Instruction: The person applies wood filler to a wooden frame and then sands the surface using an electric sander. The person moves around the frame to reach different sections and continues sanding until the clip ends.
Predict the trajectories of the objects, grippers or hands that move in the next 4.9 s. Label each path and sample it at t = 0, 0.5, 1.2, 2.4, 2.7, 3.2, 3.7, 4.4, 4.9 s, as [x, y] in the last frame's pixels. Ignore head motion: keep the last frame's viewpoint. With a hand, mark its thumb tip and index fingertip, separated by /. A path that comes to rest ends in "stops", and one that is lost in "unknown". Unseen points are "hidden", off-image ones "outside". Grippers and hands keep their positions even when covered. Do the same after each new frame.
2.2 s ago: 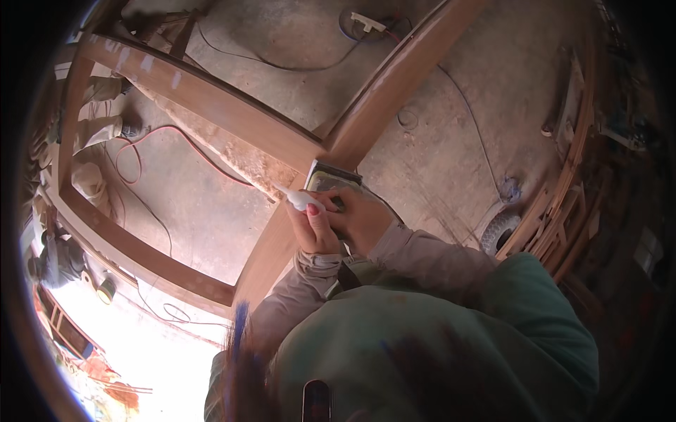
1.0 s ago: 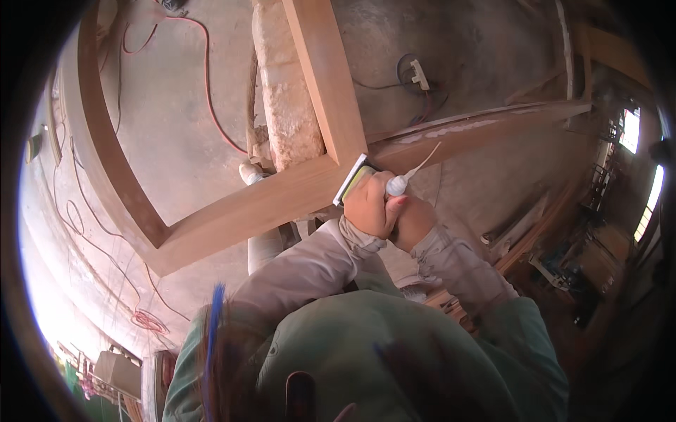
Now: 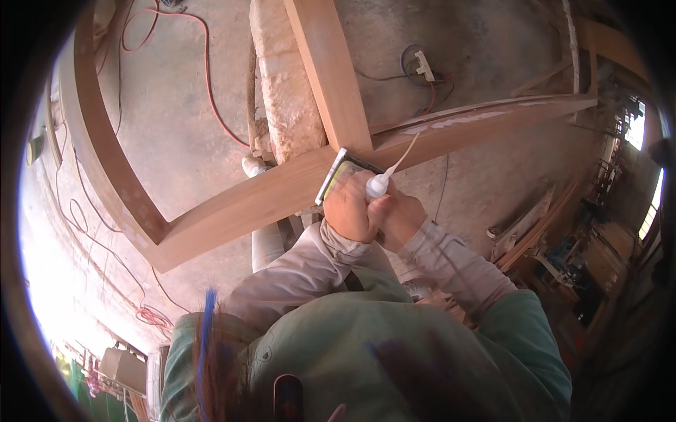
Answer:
green and grey electric palm sander: [345, 177] [358, 172] [346, 169] [370, 175] [361, 172] [351, 169] [353, 173] [351, 164] [345, 168]
small white glue bottle with long nozzle: [377, 186] [401, 175] [386, 171] [433, 177] [417, 170] [400, 165] [413, 169] [422, 164] [412, 170]
left hand: [390, 196]/[378, 173] [406, 190]/[393, 167] [398, 183]/[382, 161] [433, 191]/[418, 169] [416, 186]/[400, 166] [407, 181]/[390, 158] [414, 188]/[399, 164] [419, 183]/[406, 159] [406, 190]/[395, 168]
right hand: [370, 220]/[365, 191] [376, 218]/[373, 192] [366, 217]/[367, 184] [386, 216]/[392, 188] [380, 216]/[383, 184] [371, 214]/[374, 180] [365, 217]/[376, 184] [355, 212]/[377, 177] [348, 218]/[366, 186]

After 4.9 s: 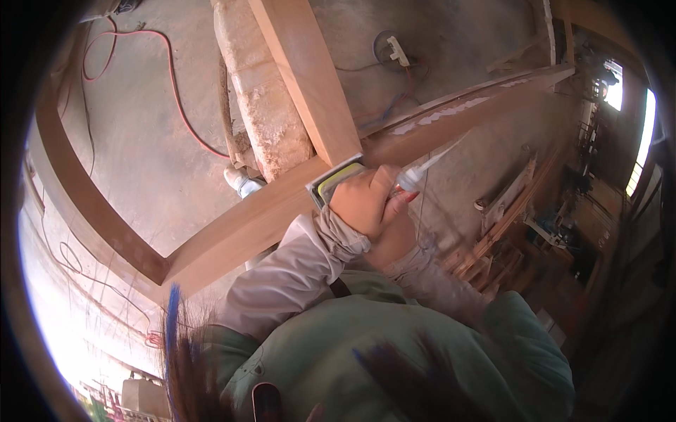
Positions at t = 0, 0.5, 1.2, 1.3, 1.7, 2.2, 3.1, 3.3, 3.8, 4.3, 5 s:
green and grey electric palm sander: [341, 184] [340, 190] [347, 174] [350, 177] [351, 190] [341, 180] [360, 186] [368, 182] [356, 185] stops
small white glue bottle with long nozzle: [411, 180] [400, 191] [415, 166] [420, 173] [418, 191] [405, 177] [395, 207] [404, 200] [385, 207] [400, 203] [395, 201]
left hand: [408, 202]/[393, 179] [404, 205]/[390, 181] [417, 191]/[401, 169] [420, 192]/[404, 170] [417, 203]/[402, 181] [413, 198]/[393, 174] [410, 216]/[397, 191] [414, 210]/[401, 187] [403, 215]/[389, 192] [411, 216]/[396, 190] [407, 212]/[394, 186]
right hand: [350, 232]/[364, 197] [352, 235]/[362, 194] [358, 227]/[371, 187] [360, 229]/[372, 190] [360, 234]/[371, 194] [359, 231]/[368, 192] [389, 221]/[381, 203] [393, 218]/[385, 199] [384, 223]/[374, 203] stops

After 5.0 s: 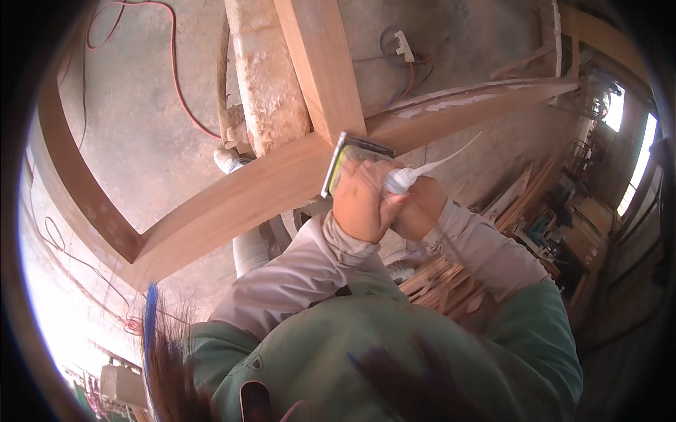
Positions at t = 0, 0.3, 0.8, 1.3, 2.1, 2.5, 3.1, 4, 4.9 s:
green and grey electric palm sander: [355, 164] [362, 156] [357, 167] [340, 165] [315, 87] [300, 42] [335, 94] [338, 130] [337, 111]
small white glue bottle with long nozzle: [398, 181] [421, 161] [431, 179] [416, 172] outside outside [425, 74] [409, 120] hidden
left hand: [410, 195]/[398, 165] [419, 185]/[407, 153] [428, 192]/[414, 166] [416, 187]/[400, 162] outside [407, 9]/outside [420, 92]/[403, 73] [419, 136]/[391, 117] unknown
right hand: [385, 212]/[373, 187] [395, 205]/[385, 177] [374, 215]/[376, 187] [347, 220]/[367, 173] [320, 65]/[348, 14] [338, 73]/[360, 27] [361, 138]/[388, 89] [357, 155]/[372, 133] outside

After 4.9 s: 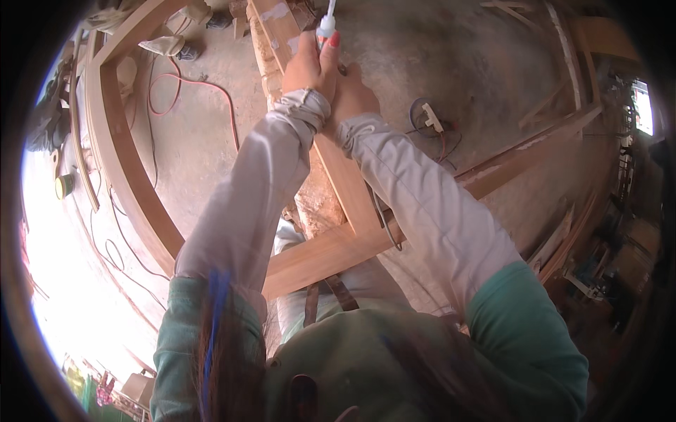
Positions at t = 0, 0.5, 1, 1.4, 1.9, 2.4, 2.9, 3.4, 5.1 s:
green and grey electric palm sander: [356, 212] [354, 206] [310, 85] [306, 89] [358, 211] [276, 102] [350, 185] [315, 141] [296, 102]
small white glue bottle with long nozzle: [325, 30] [402, 202] [382, 30] [370, 32] [410, 209] [332, 34] [409, 172] [385, 99] [356, 42]
left hand: [334, 37]/[321, 48] [406, 211]/[394, 192] [383, 43]/[363, 48] [378, 46]/[358, 53] [409, 215]/[397, 199] [342, 48]/[326, 60] [408, 185]/[391, 178] [389, 115]/[368, 112] [355, 51]/[339, 59]
right hand: [310, 100]/[325, 59] [360, 227]/[378, 201] [328, 101]/[357, 67] [326, 100]/[361, 68] [362, 229]/[384, 202] [297, 115]/[327, 72] [360, 203]/[374, 189] [339, 155]/[357, 135] [311, 100]/[343, 70]

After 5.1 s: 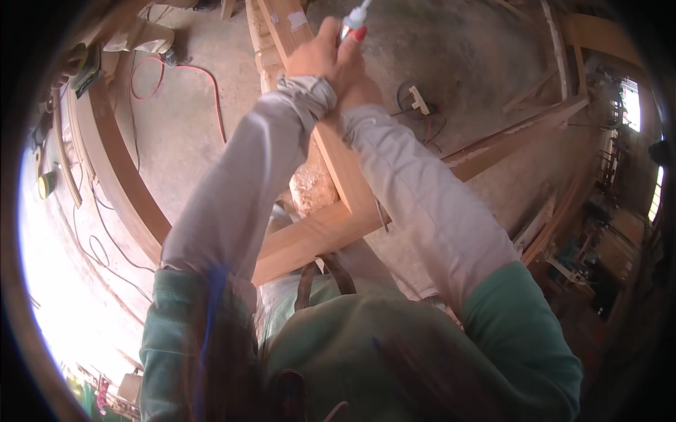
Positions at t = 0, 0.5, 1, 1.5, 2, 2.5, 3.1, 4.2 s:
green and grey electric palm sander: [287, 81] [350, 178] [348, 172] [345, 167] [300, 112] [290, 76] [279, 37] outside
small white glue bottle with long nozzle: [354, 21] [408, 173] outside [406, 159] [363, 67] outside outside [236, 256]
left hand: [354, 29]/[334, 38] [409, 180]/[394, 166] outside/[307, 10] [407, 171]/[389, 158] [368, 80]/[348, 79] outside outside/[333, 2] [238, 254]/[237, 251]
right hand: [302, 80]/[334, 50] [361, 189]/[372, 175] [283, 59]/[318, 21] [360, 188]/[371, 169] [324, 121]/[351, 94] outside [307, 49]/[340, 25] outside

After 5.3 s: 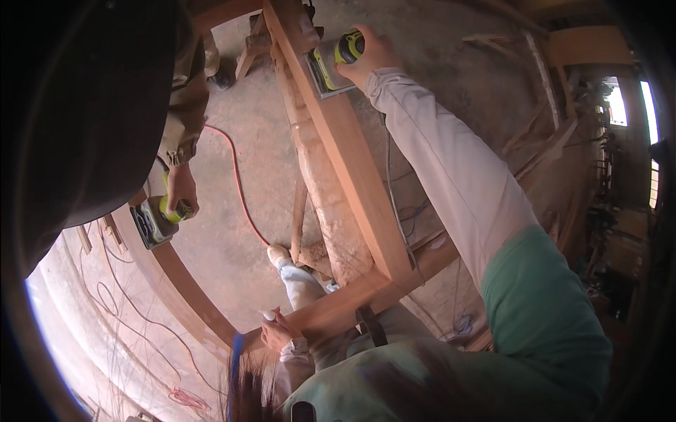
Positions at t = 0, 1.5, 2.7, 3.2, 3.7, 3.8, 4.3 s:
green and grey electric palm sander: [336, 62] [326, 120] [329, 109] [355, 141] [312, 36] [317, 46] [352, 147]
small white glue bottle with long nozzle: [269, 316] [274, 314] [282, 309] [275, 315] stops
right hand: [338, 71]/[354, 33] [338, 131]/[342, 89] [339, 117]/[339, 75] [360, 147]/[369, 108] [315, 35]/[327, 2] [322, 47]/[333, 12] [358, 156]/[362, 115]

